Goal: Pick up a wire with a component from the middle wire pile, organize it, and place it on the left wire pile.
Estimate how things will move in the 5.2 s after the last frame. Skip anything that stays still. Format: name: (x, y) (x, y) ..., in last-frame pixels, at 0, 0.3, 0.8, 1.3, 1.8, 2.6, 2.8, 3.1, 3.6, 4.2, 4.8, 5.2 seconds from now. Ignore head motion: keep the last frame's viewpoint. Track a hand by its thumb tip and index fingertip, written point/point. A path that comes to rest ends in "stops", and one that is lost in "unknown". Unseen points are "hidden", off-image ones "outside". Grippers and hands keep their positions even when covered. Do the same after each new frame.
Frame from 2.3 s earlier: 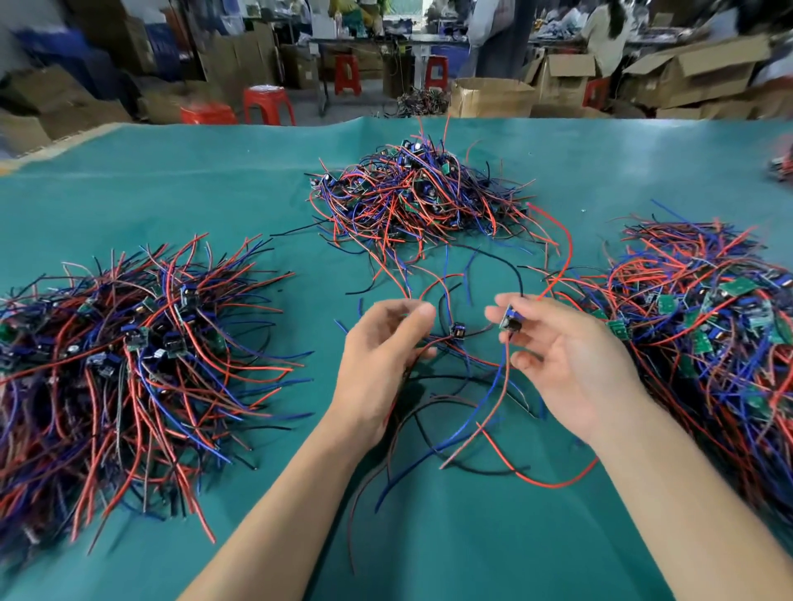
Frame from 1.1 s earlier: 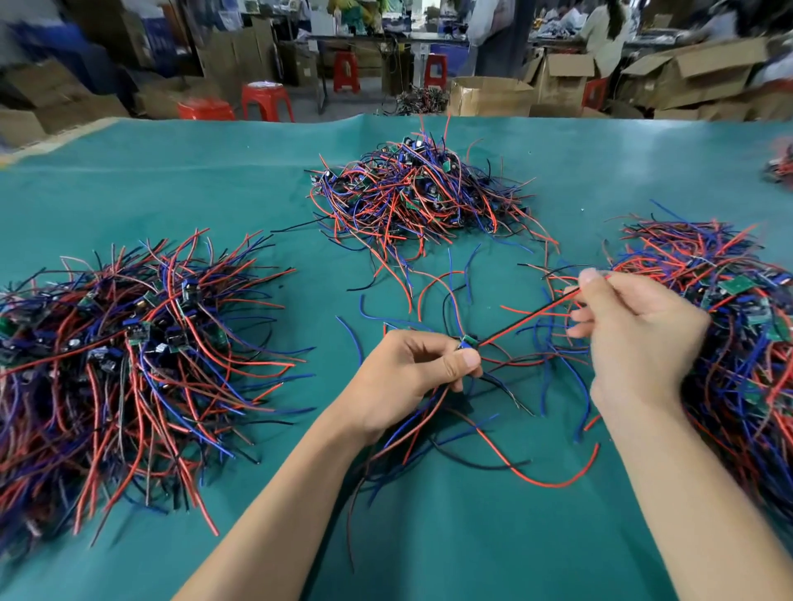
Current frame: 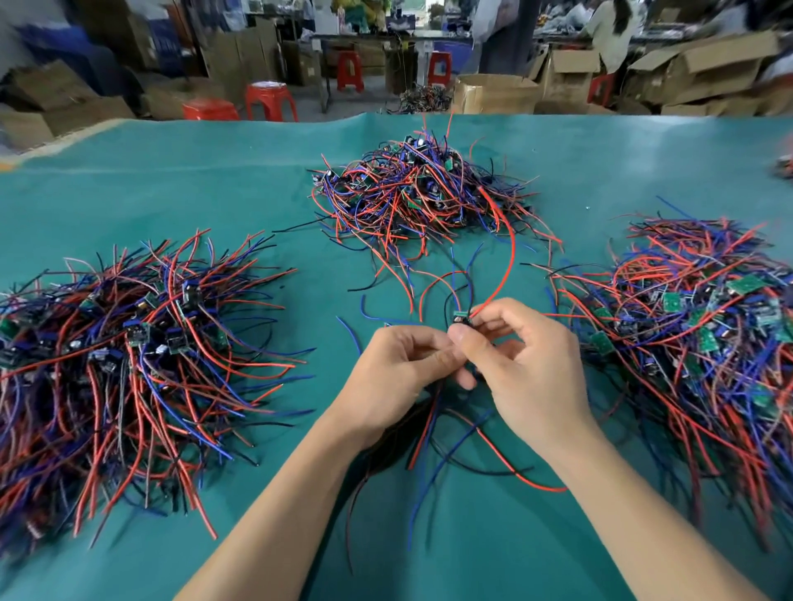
small circuit board with red, black and blue wires: (461, 320) (536, 284) (732, 238) hidden hidden hidden hidden hidden hidden hidden hidden hidden
small circuit board with red, black and blue wires: (466, 338) (466, 338) (466, 338) (462, 347) (459, 323) (471, 340) (476, 347) (468, 347) (460, 325) (517, 287) (702, 254) hidden
left hand: (462, 347)/(469, 365) (469, 352)/(483, 368) (457, 355)/(461, 352) (427, 359)/(436, 346) (461, 332)/(474, 338) (468, 341)/(469, 362) (475, 351)/(479, 372) (471, 350)/(473, 370) (447, 344)/(474, 337) (470, 360)/(477, 373) (469, 368)/(472, 383) (466, 362)/(473, 372)
right hand: (457, 327)/(466, 331) (530, 277)/(533, 292) (716, 219)/(718, 229) (466, 346)/(470, 331) (460, 335)/(469, 321) (470, 318)/(473, 329) (536, 286)/(538, 297) (642, 261)/(637, 272) (444, 339)/(448, 320) (515, 292)/(517, 287) (715, 242)/(710, 262) (404, 269)/(427, 271)

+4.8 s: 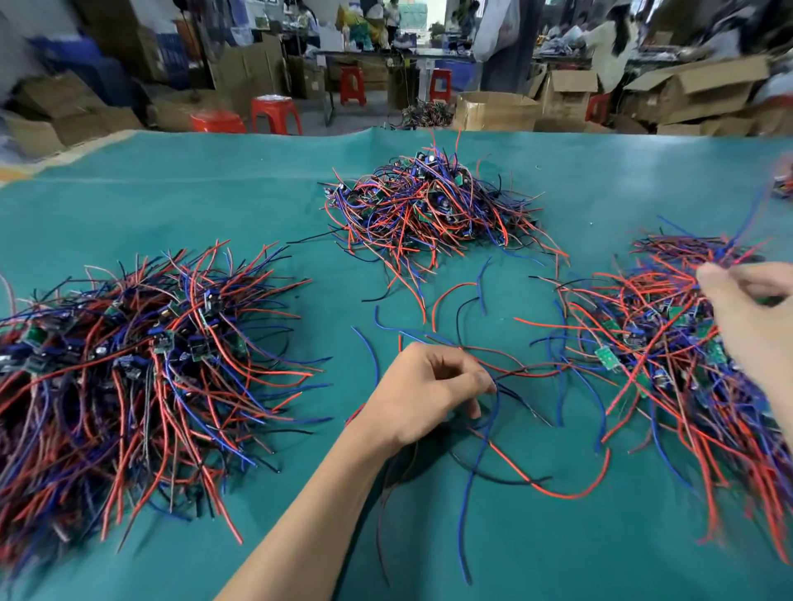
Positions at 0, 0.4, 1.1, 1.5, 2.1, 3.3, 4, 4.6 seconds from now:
small circuit board with red, black and blue wires: hidden (427, 281) (487, 343) (462, 346) (494, 353) (482, 351) (537, 315) hidden
left hand: (484, 379)/(487, 394) (482, 373)/(489, 383) (441, 322)/(465, 330) (460, 345)/(471, 369) (493, 352)/(488, 387) (486, 364)/(486, 382) (487, 371)/(492, 386) (468, 368)/(478, 379)
right hand: (723, 260)/(717, 280) (418, 281)/(439, 283) (486, 348)/(491, 374) (477, 352)/(479, 397) (490, 347)/(478, 339) (667, 295)/(661, 304) (525, 312)/(525, 329) (689, 249)/(707, 293)

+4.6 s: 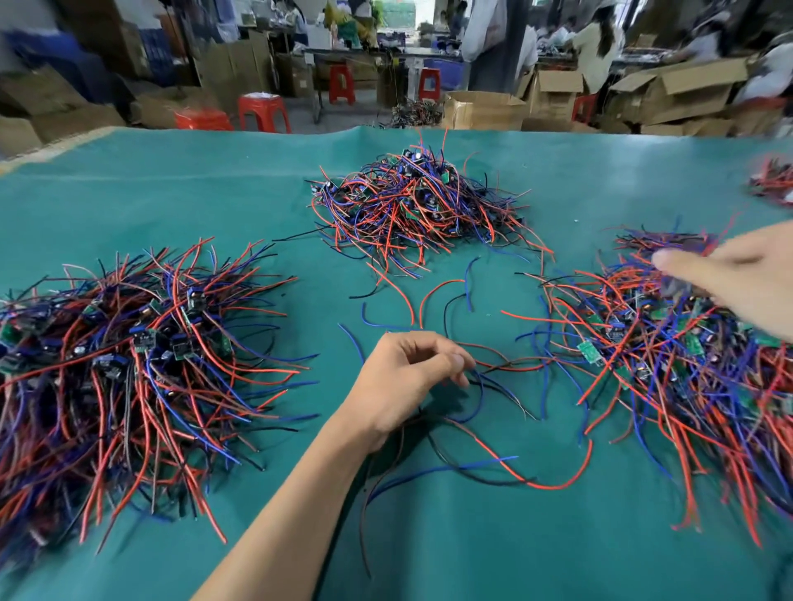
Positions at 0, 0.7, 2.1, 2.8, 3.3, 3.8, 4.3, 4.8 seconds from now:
small circuit board with red, black and blue wires: hidden hidden (486, 347) (481, 364) (488, 369) (495, 377) (469, 352) (602, 286)
left hand: (454, 363)/(464, 373) (448, 366)/(463, 366) (478, 363)/(477, 383) (469, 366)/(472, 386) (481, 371)/(479, 394) (483, 376)/(479, 400) (466, 353)/(473, 378) (476, 368)/(485, 386)
right hand: (665, 243)/(684, 286) (415, 267)/(416, 259) (489, 340)/(483, 333) (487, 340)/(485, 340) (508, 323)/(504, 333) (593, 299)/(592, 307) (465, 344)/(461, 355) (610, 268)/(602, 275)

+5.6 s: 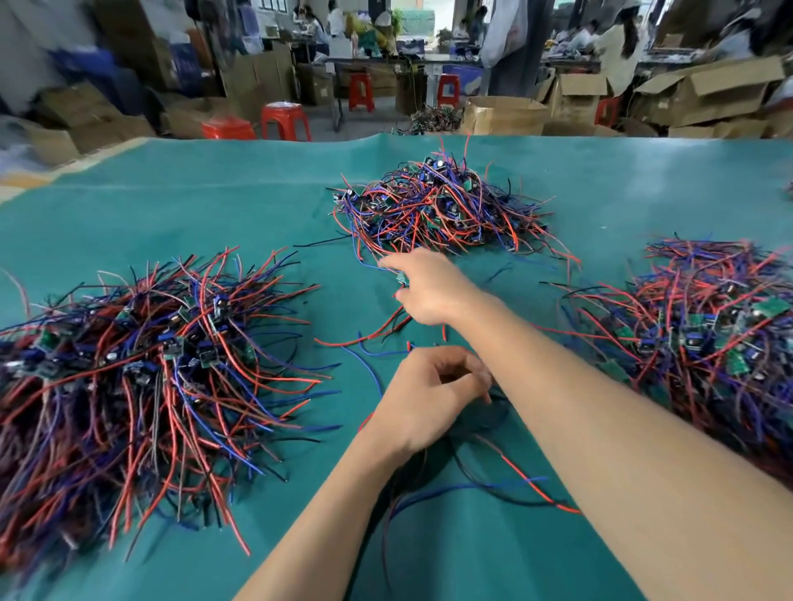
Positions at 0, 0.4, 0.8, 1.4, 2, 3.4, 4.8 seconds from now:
small circuit board with red, black and blue wires: (403, 279) (471, 257) (497, 361) (505, 352) (513, 372) (577, 302) hidden
left hand: (476, 381)/(486, 386) (480, 381)/(492, 388) (491, 350)/(498, 384) (496, 359)/(500, 384) (497, 376)/(502, 406) (499, 376)/(510, 399) (457, 347)/(471, 344)
right hand: (403, 291)/(382, 265) (457, 257)/(451, 244) (489, 347)/(503, 342) (503, 333)/(499, 333) (546, 320)/(561, 320) (563, 302)/(558, 311) (455, 291)/(477, 306)

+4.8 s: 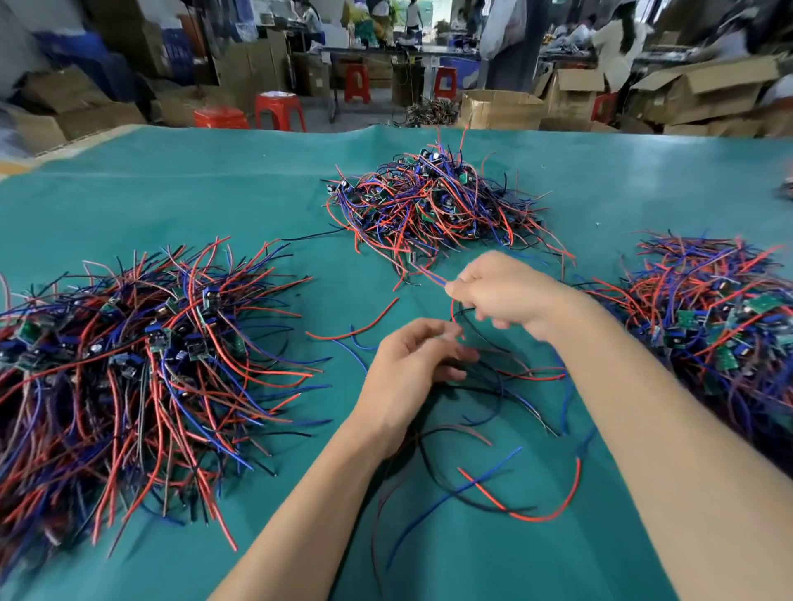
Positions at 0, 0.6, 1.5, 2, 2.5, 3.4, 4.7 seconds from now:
small circuit board with red, black and blue wires: (456, 291) (466, 300) (513, 343) (495, 349) (491, 351) (487, 331) hidden
left hand: (450, 341)/(464, 339) (465, 334)/(481, 362) (487, 361)/(488, 377) (487, 362)/(491, 376) (489, 364)/(490, 386) (479, 351)/(489, 368) (480, 368)/(493, 385)
right hand: (448, 285)/(471, 301) (490, 335)/(485, 353) (523, 312)/(495, 325) (506, 320)/(479, 339) (539, 314)/(531, 337) (472, 341)/(472, 351) (478, 266)/(476, 273)

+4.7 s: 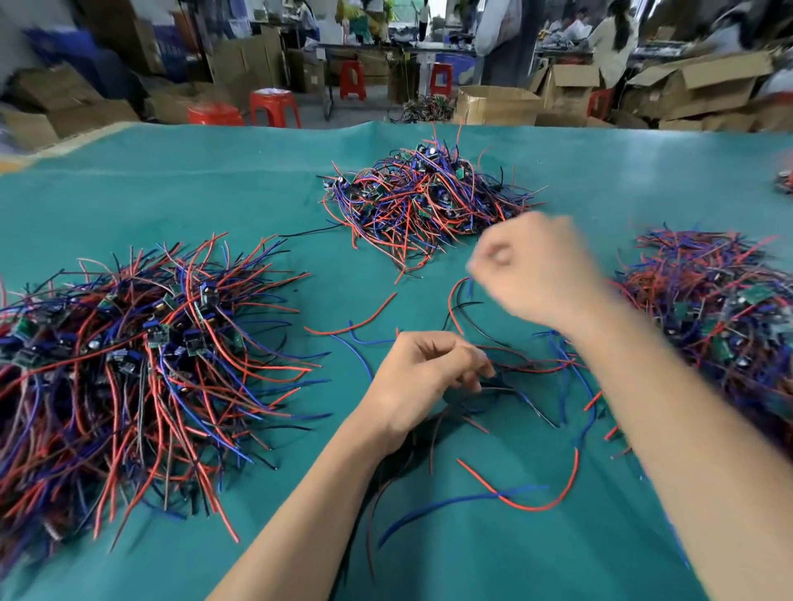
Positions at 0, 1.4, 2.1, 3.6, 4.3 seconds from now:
small circuit board with red, black and blue wires: hidden (459, 315) (496, 346) (491, 376) (505, 343)
left hand: (478, 360)/(492, 376) (462, 331)/(484, 349) (488, 348)/(499, 355) (504, 381)/(479, 389) (489, 375)/(488, 356)
right hand: (476, 259)/(474, 266) (473, 350)/(482, 375) (503, 334)/(486, 328) (563, 310)/(565, 328) (511, 329)/(504, 334)

